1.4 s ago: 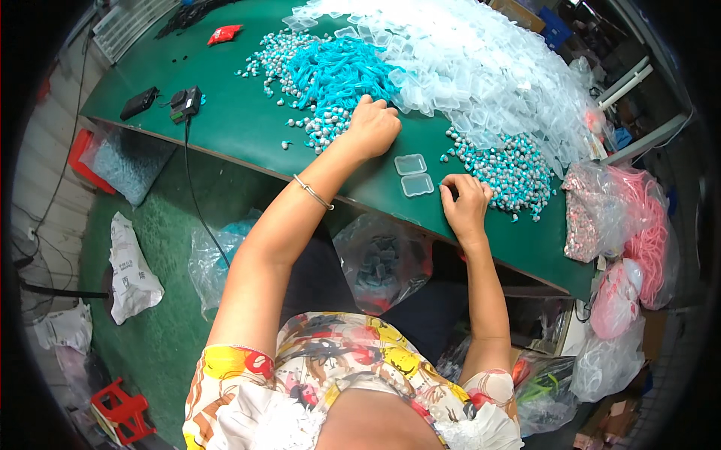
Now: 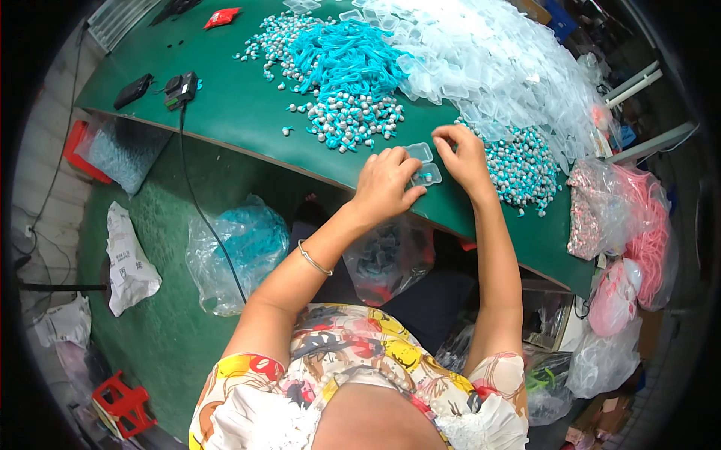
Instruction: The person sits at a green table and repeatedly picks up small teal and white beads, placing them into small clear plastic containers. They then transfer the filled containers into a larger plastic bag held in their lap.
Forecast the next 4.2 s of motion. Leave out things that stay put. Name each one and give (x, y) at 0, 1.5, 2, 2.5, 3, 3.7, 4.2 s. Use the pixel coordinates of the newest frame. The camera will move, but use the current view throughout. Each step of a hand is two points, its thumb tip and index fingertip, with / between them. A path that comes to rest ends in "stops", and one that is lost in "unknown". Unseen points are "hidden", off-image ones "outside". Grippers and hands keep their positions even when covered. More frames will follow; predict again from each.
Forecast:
coiled teal cord: hidden (438, 159) (425, 122) (438, 119) (427, 172) (428, 172) (424, 177)
coiled teal cord: hidden (420, 152) (405, 117) (410, 126) stops
right hand: (436, 139)/(436, 134) (454, 167)/(450, 160) (440, 118)/(437, 112) (452, 129)/(447, 122) (444, 172)/(442, 165) (443, 176)/(441, 169) (440, 176)/(434, 168)

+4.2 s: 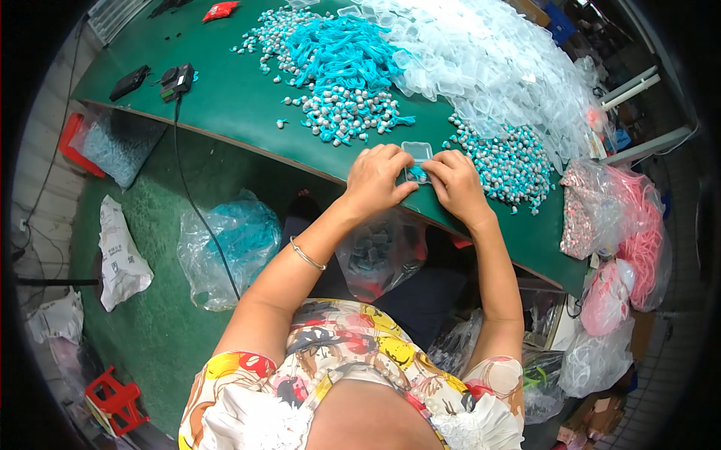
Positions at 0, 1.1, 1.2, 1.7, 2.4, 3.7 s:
small clear hinged plastic case: (417, 162) (418, 179) (418, 179) (403, 254) hidden hidden
left hand: (413, 186)/(410, 165) (411, 179)/(408, 172) (410, 179)/(407, 172) (396, 261)/(396, 249) (380, 132)/(383, 128) (406, 195)/(410, 163)
right hand: (433, 172)/(427, 163) (418, 186)/(419, 177) (418, 187)/(418, 178) (505, 131)/(503, 117) (455, 147)/(457, 141) (410, 125)/(409, 116)

